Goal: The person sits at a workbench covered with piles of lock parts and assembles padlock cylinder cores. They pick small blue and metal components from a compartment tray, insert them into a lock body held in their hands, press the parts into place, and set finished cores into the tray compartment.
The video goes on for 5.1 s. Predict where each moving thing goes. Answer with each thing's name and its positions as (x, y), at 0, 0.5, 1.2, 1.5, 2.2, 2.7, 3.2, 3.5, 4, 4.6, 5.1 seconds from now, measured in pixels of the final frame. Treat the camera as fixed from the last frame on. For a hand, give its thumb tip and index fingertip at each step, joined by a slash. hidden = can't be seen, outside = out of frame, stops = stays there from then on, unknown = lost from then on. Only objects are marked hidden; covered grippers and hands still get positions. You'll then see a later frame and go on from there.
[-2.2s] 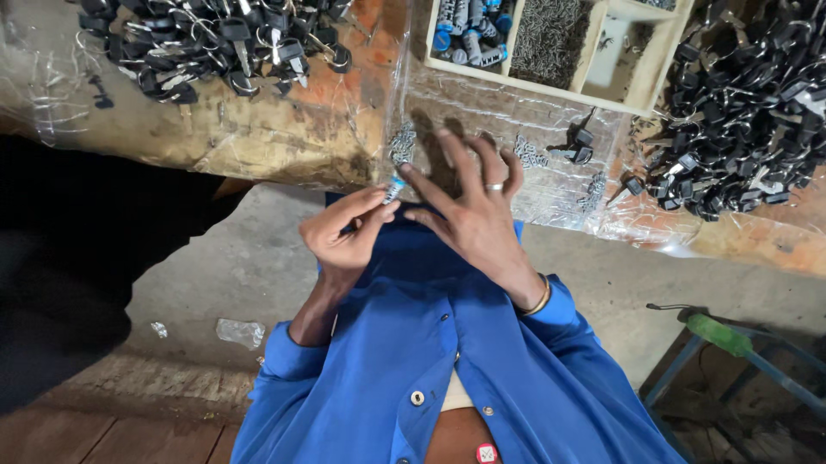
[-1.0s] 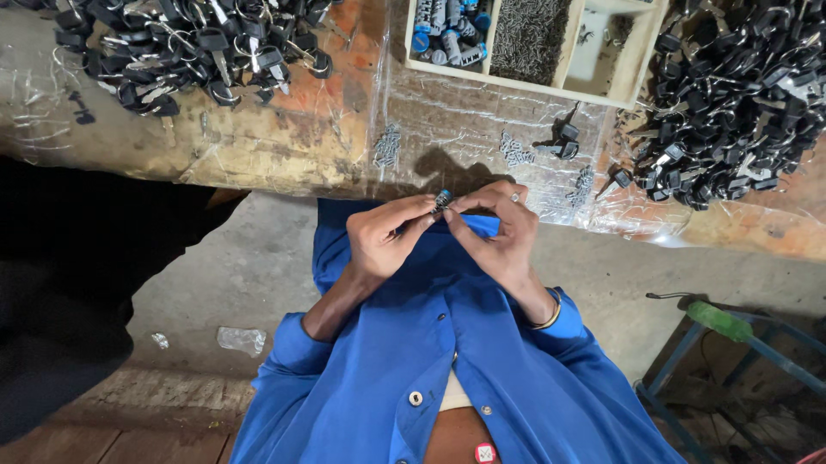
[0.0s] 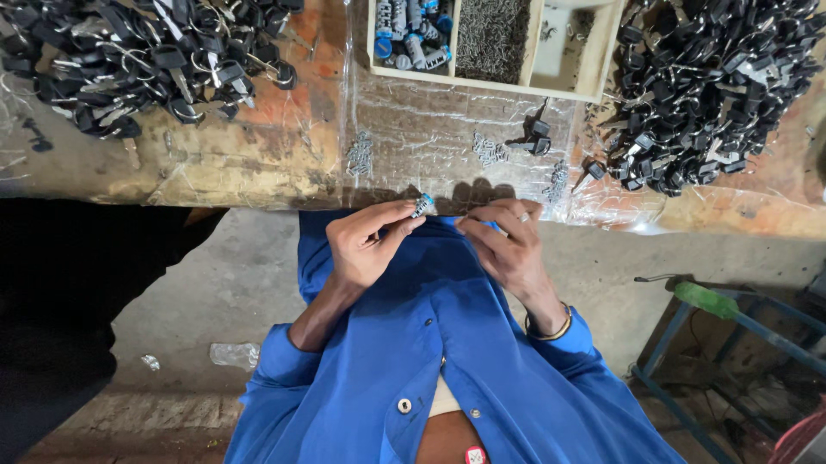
metal lock core with blue cap: (422, 205) (427, 203) (427, 211) (410, 183) (427, 177) hidden hidden hidden hidden hidden hidden
black-headed keys on a ring: (534, 137) (534, 137) (529, 133) (518, 197) (465, 178) hidden hidden hidden hidden hidden hidden
black-headed keys on a ring: hidden hidden hidden hidden hidden hidden hidden hidden (656, 87) (535, 103) (555, 172)
left hand: (416, 220)/(409, 205) (412, 222)/(415, 207) (424, 214)/(430, 200) (413, 192)/(411, 175) (428, 183)/(423, 170) (430, 188)/(420, 176) (433, 189)/(422, 177) (432, 192)/(424, 178) (418, 166)/(419, 157) outside outside
right hand: (462, 232)/(459, 220) (433, 220)/(445, 209) (516, 151)/(534, 130) (518, 176)/(529, 161) (436, 178)/(435, 167) outside (610, 69)/(618, 36) (607, 85)/(631, 65) (643, 74)/(651, 73) (538, 102)/(549, 86) (494, 44)/(500, 24)

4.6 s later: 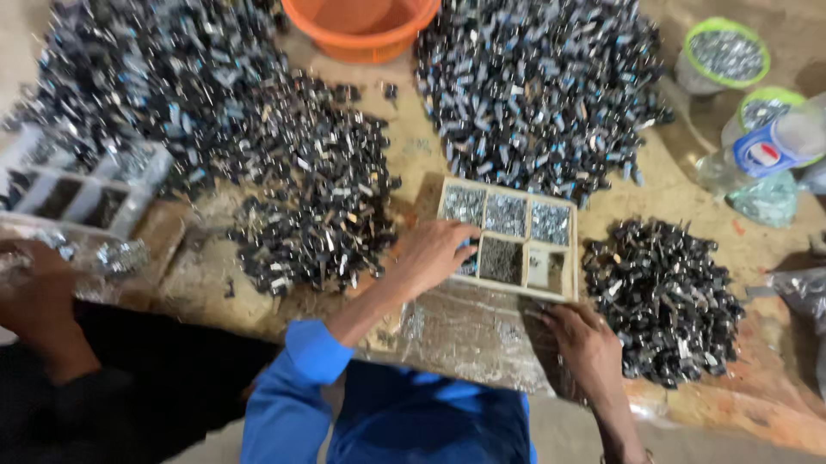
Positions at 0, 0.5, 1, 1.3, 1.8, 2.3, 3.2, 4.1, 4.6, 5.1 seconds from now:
metal lock core with blue cap: hidden hidden hidden (472, 260) (491, 267) (513, 257) (516, 259) (497, 276) (513, 269) (530, 263)
black-headed keys on a ring: (542, 313) (562, 341) stops
left hand: (477, 250)/(476, 236) (467, 247)/(468, 233) (468, 265)/(465, 247) (481, 271)/(471, 258) (488, 273)/(491, 258) (517, 259)/(520, 241) (516, 264)/(518, 249) (496, 286)/(492, 271) (509, 280)/(507, 265) (529, 276)/(522, 260)
right hand: (548, 318)/(554, 308) (509, 277)/(512, 265) (498, 274)/(503, 269) (488, 284)/(491, 275) (489, 284)/(494, 265) (516, 269)/(521, 261) (529, 274)/(533, 264) (510, 281)/(504, 270) (518, 286)/(514, 268) (527, 285)/(531, 273)

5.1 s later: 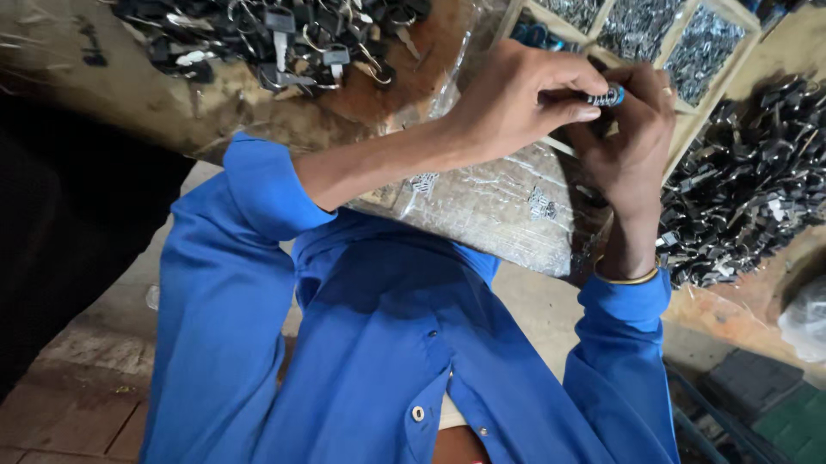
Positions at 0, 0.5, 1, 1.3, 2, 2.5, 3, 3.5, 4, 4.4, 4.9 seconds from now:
metal lock core with blue cap: (605, 97) (603, 102) (589, 106) (583, 109) (567, 112) (567, 111) (555, 111) (551, 111) (555, 108) (536, 105) (520, 98)
left hand: (593, 115)/(597, 88) (592, 118)/(599, 88) (585, 121)/(593, 95) (582, 123)/(586, 96) (569, 125)/(574, 96) (560, 121)/(569, 96) (552, 121)/(559, 96) (544, 120)/(552, 98) (536, 115)/(538, 99) (518, 113)/(522, 96) (505, 104)/(509, 91)
right hand: (574, 116)/(590, 102) (609, 94)/(620, 91) (608, 108)/(614, 101) (593, 110)/(602, 100) (573, 113)/(582, 102) (581, 110)/(590, 107) (569, 115)/(578, 106) (562, 109)/(571, 98) (547, 119)/(558, 106) (565, 97)/(580, 90) (536, 104)/(534, 90)

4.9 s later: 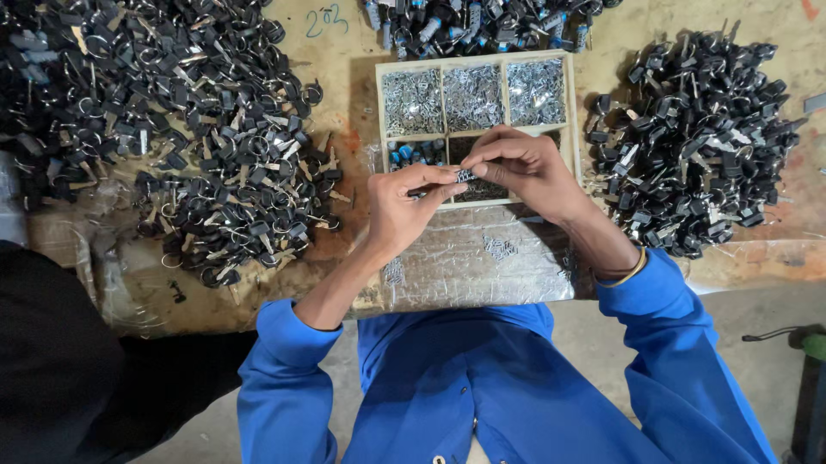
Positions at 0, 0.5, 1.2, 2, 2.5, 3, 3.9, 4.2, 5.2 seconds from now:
metal lock core with blue cap: (465, 174) (463, 175) (472, 172) (486, 171) (500, 163) (496, 166) (479, 179) (484, 174) (484, 173)
left hand: (456, 184)/(453, 174) (458, 186)/(454, 174) (462, 185)/(459, 173) (474, 183)/(471, 173) (497, 173)/(490, 162) (487, 177)/(483, 168) (474, 187)/(471, 178) stops
right hand: (477, 172)/(468, 165) (478, 176)/(472, 166) (487, 159)/(492, 152) (503, 151)/(504, 139) (512, 160)/(504, 152) (515, 162)/(506, 150) (496, 185)/(486, 169) (497, 166)/(490, 152) (539, 155)/(509, 129)

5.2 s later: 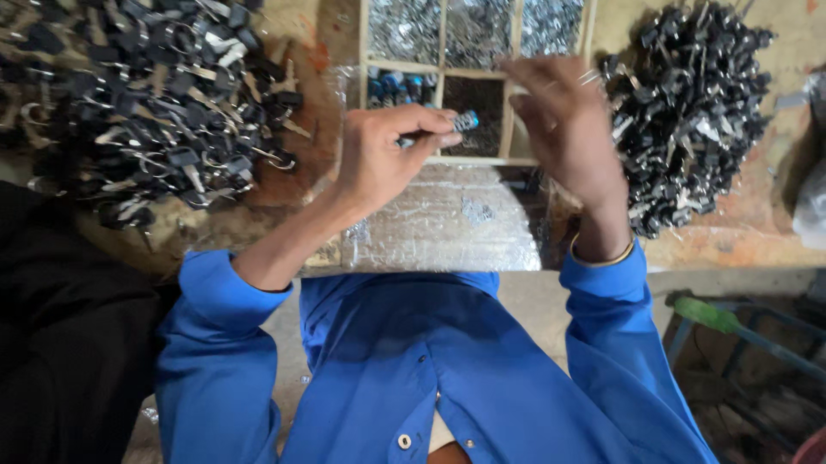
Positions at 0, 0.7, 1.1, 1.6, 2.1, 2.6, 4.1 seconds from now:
metal lock core with blue cap: (463, 122) (410, 183) (351, 245) (398, 258) (403, 256) (352, 263) (416, 260)
left hand: (447, 132)/(447, 122) (399, 199)/(385, 188) (348, 256)/(332, 245) (398, 271)/(386, 259) (401, 270)/(392, 258) (354, 272)/(340, 268) (414, 272)/(404, 260)
right hand: (525, 112)/(501, 76) (477, 233)/(474, 208) (393, 256)/(390, 221) (432, 275)/(434, 268) (415, 263)/(422, 251) (398, 268)/(385, 252) (463, 269)/(478, 239)

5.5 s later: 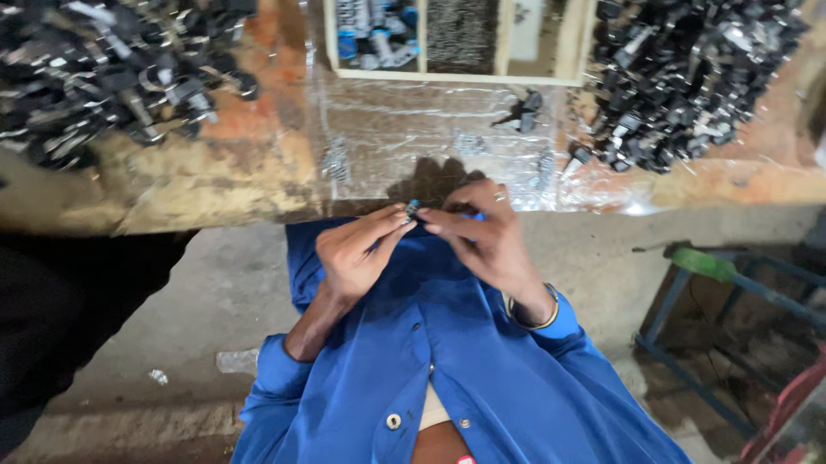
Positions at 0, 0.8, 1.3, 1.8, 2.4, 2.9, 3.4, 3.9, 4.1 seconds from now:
metal lock core with blue cap: (412, 210) (408, 209) (419, 204) (407, 204) (412, 197) (422, 195) (347, 189) (414, 188) (412, 187)
left hand: (406, 223)/(399, 211) (405, 221)/(394, 209) (408, 221)/(407, 210) (405, 219)/(395, 205) (408, 213)/(398, 199) (413, 210)/(408, 199) (347, 208)/(333, 198) (413, 202)/(401, 190) (410, 204)/(399, 190)
right hand: (433, 227)/(429, 207) (447, 225)/(443, 212) (422, 220)/(432, 200) (442, 215)/(457, 180) (423, 217)/(423, 206) (427, 211)/(433, 199) (392, 211)/(387, 191) (449, 187)/(454, 182) (432, 201)/(441, 188)

